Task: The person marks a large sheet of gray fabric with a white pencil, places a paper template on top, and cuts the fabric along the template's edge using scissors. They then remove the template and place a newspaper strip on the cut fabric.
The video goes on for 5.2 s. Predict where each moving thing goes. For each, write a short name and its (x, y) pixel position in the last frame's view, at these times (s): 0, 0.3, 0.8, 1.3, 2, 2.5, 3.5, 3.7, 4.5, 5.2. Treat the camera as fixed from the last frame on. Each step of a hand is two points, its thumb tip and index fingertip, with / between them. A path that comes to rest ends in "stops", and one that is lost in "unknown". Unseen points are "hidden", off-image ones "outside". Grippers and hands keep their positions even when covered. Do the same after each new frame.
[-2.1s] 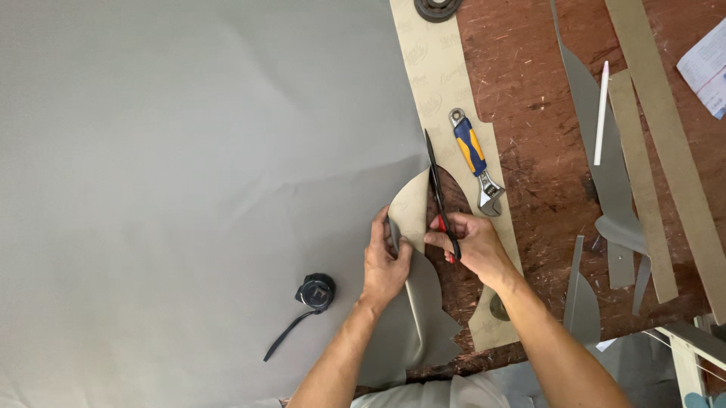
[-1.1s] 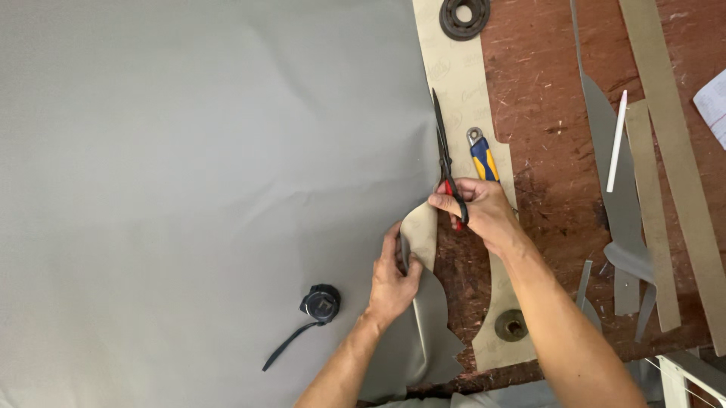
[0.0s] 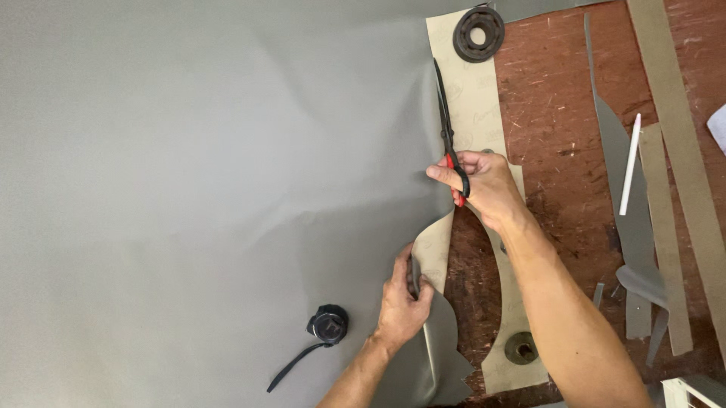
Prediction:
red and black scissors: (448, 139) (444, 118) (440, 97) (479, 144) (579, 243) (602, 275) stops
dark ring bearing: (479, 35) (479, 35) (479, 35) (479, 35) (479, 35) (479, 35) (523, 38) (579, 59) stops
round metal disc weight: (522, 348) (522, 348) (522, 348) (522, 348) (526, 355) (544, 346) (579, 329) stops
white pencil: (631, 164) (631, 164) (631, 164) (631, 164) (631, 164) (631, 164) (646, 165) (658, 199) (591, 347) outside
beige and gray template: (481, 136) (481, 136) (481, 136) (481, 136) (481, 136) (481, 136) (481, 136) (481, 136) (487, 216) (448, 289)
large gray fabric sheet: (223, 210) (224, 208) (220, 207) (204, 216) (282, 404) stops
left hand: (426, 278)/(413, 242) (426, 279)/(414, 243) (427, 279)/(414, 243) (427, 267)/(419, 236) (503, 352)/(500, 317) (557, 326)/(580, 294) (513, 62)/outside (531, 136)/(523, 123) (507, 336)/(495, 328) (446, 364)/(444, 349)
right hand: (431, 170)/(437, 171) (429, 153)/(436, 155) (425, 131)/(434, 134) (460, 190)/(471, 181) (535, 259)/(566, 238) (592, 281)/(606, 255) (611, 184)/(625, 154) (624, 214)/(631, 182) (559, 333)/(565, 319) (525, 385)/(515, 367)

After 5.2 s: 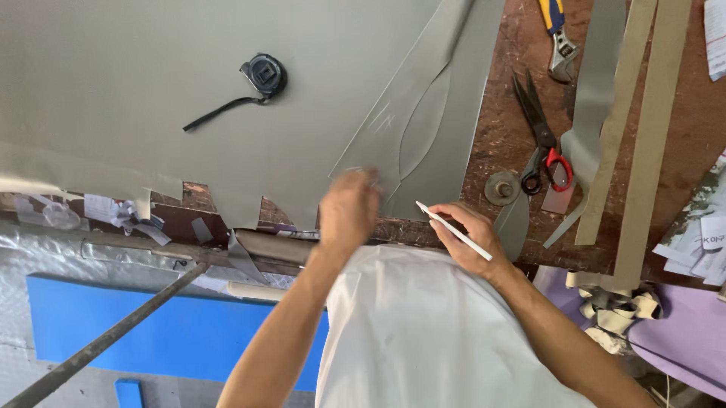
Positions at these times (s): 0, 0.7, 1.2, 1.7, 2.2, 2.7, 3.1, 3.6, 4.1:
white pencil: (454, 231) (450, 232) (466, 231) (470, 197) (486, 188) (534, 227) (555, 244) (595, 244) (573, 329)
beige and gray template: (399, 113) (402, 110) (402, 110) (402, 110) (402, 110) (438, 32) (474, 8) (469, 12) (495, 271)
cut gray fabric piece: (454, 125) (454, 125) (454, 125) (454, 125) (454, 125) (454, 125) (454, 125) (448, 170) hidden
left hand: (369, 190)/(372, 172) (408, 220)/(421, 180) (411, 222)/(422, 174) (410, 218)/(424, 163) (408, 221)/(421, 165) (410, 97)/(383, 59) (480, 105)/(471, 45) (459, 86)/(455, 63) (437, 253)/(478, 240)
right hand: (433, 224)/(431, 207) (432, 229)/(426, 212) (449, 224)/(443, 207) (449, 193)/(446, 182) (464, 186)/(460, 176) (501, 211)/(500, 198) (520, 224)/(520, 209) (555, 214)/(560, 190) (497, 286)/(522, 258)

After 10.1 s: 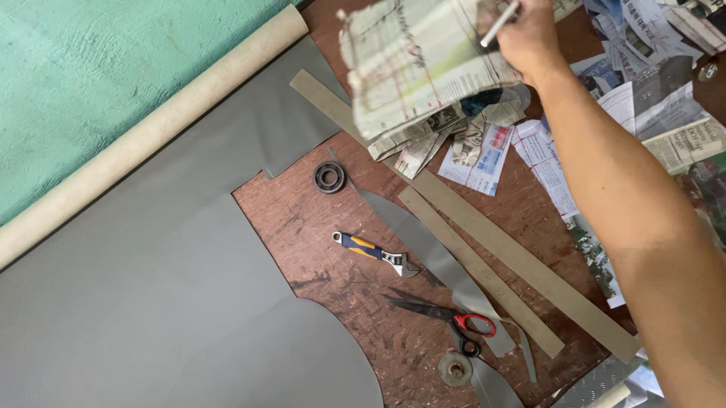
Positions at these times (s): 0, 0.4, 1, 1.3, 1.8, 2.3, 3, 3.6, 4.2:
white pencil: (500, 23) (429, 114) (398, 155) (394, 241) (368, 278) (328, 349) outside (307, 348) (418, 360)
newspaper strip: hidden (408, 158) (371, 167) (361, 280) (359, 373) (293, 394) outside outside outside
large folded newspaper pattern: (425, 62) (455, 70) (455, 70) (455, 70) (455, 70) (455, 70) hidden hidden hidden
right hand: (489, 19)/(489, 2) (424, 126)/(417, 105) (373, 170)/(363, 156) (362, 243)/(347, 235) (347, 291)/(334, 283) (311, 353)/(291, 356) outside/(349, 397) (302, 373)/(287, 344) (396, 370)/(391, 349)

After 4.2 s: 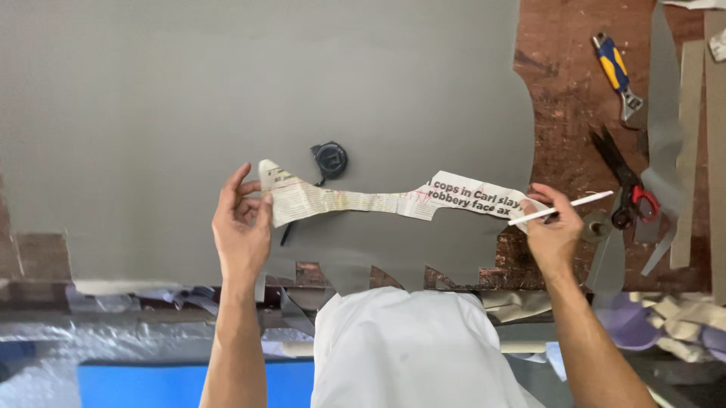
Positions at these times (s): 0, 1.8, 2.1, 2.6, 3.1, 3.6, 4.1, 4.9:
white pencil: (560, 207) (547, 1) (558, 208) (521, 278) (544, 282) (512, 261) stops
newspaper strip: (391, 203) (483, 104) (465, 103) (472, 102) (476, 115) (475, 121) (463, 130) (473, 127)
left hand: (269, 200)/(249, 169) (416, 244)/(412, 237) (416, 240)/(405, 243) (433, 225)/(467, 180) (480, 236)/(495, 174) (466, 240)/(486, 203) (440, 315)/(459, 284) (432, 262)/(465, 224)
right hand: (523, 206)/(535, 186) outside (526, 201)/(529, 191) (495, 272)/(498, 253) (512, 268)/(514, 259) (470, 248)/(483, 257) stops

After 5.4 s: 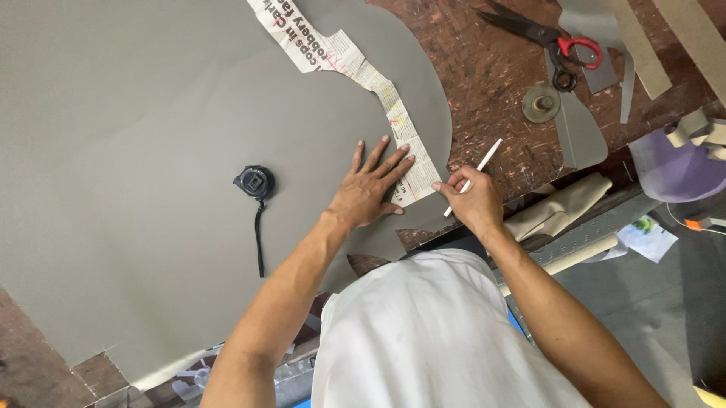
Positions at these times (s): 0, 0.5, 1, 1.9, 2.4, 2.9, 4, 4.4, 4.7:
white pencil: (473, 177) (499, 132) (499, 121) stops
newspaper strip: (363, 74) (363, 74) (360, 71) (365, 69) (362, 66) (358, 76) (352, 69) (361, 54) (366, 57)
left hand: (399, 220)/(412, 157) (400, 218)/(411, 151) (385, 173)/(401, 134) (383, 152)/(389, 117) (396, 182)/(406, 151) (428, 203)/(418, 154) (393, 108)/(370, 71) (401, 101)/(374, 52) (401, 98)/(368, 46)
right hand: (433, 186)/(451, 188) (475, 155)/(479, 153) (443, 167)/(447, 154) (417, 177)/(415, 146) (477, 206)/(464, 203) (426, 188)/(427, 180) (400, 215)/(408, 177) stops

